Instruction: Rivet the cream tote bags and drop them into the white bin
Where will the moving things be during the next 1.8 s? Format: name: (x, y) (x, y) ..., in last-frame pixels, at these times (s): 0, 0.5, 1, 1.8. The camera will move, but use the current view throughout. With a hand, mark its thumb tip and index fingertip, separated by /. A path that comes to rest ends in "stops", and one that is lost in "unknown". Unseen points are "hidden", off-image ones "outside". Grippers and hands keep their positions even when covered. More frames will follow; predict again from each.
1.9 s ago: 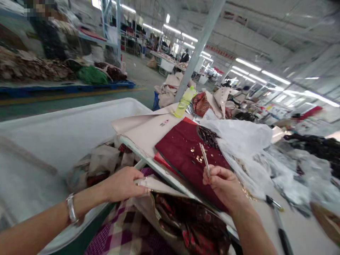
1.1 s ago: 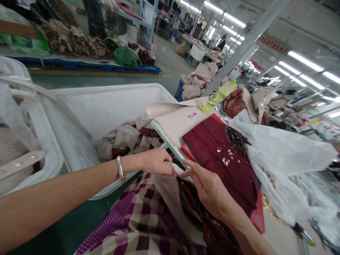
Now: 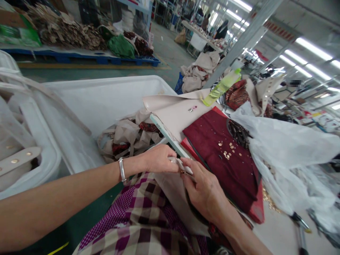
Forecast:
cream tote bag with patterned lining: (181, 202) (199, 184) (204, 193) (208, 184)
black-handled hammer: (301, 234) (301, 234) (301, 234) (313, 245)
small cream leather strip: (187, 169) hidden hidden (242, 181)
left hand: (180, 170)/(168, 169) (199, 154)/(200, 143) (220, 181)/(229, 169) (221, 176)/(232, 175)
right hand: (187, 174)/(181, 160) (215, 187)/(214, 187) (227, 173)/(223, 168) outside/(309, 248)

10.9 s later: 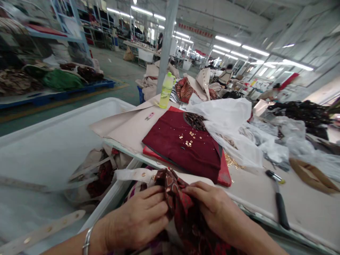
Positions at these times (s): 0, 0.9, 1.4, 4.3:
cream tote bag with patterned lining: (175, 209) (172, 214) (172, 214) (173, 194)
left hand: (165, 217)/(170, 219) (153, 193)/(142, 198) (156, 208)/(138, 204) (144, 186)/(139, 188)
right hand: (197, 198)/(179, 196) (204, 194)/(196, 196) (198, 215)/(185, 211) (217, 146)/(213, 151)

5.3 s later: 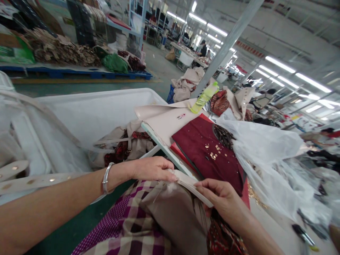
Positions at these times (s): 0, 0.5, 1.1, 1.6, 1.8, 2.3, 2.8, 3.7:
cream tote bag with patterned lining: (181, 216) (186, 214) (195, 206) (205, 192) (200, 192) hidden hidden (192, 196)
black-handled hammer: (304, 239) (304, 239) (304, 239) (304, 239) (304, 239) (310, 246) (317, 252) (248, 182)
small cream leather strip: (195, 191) (208, 198) (207, 188) hidden hidden hidden hidden hidden
left hand: (178, 181)/(166, 179) (178, 177)/(165, 176) (187, 185)/(195, 174) (210, 168)/(220, 163) (207, 172)/(216, 168) unknown
right hand: (195, 186)/(192, 194) (213, 197)/(212, 204) (208, 192)/(204, 184) (225, 170)/(219, 169) (219, 179)/(214, 172) (298, 251)/(306, 251) outside/(300, 245) (254, 211)/(255, 190)

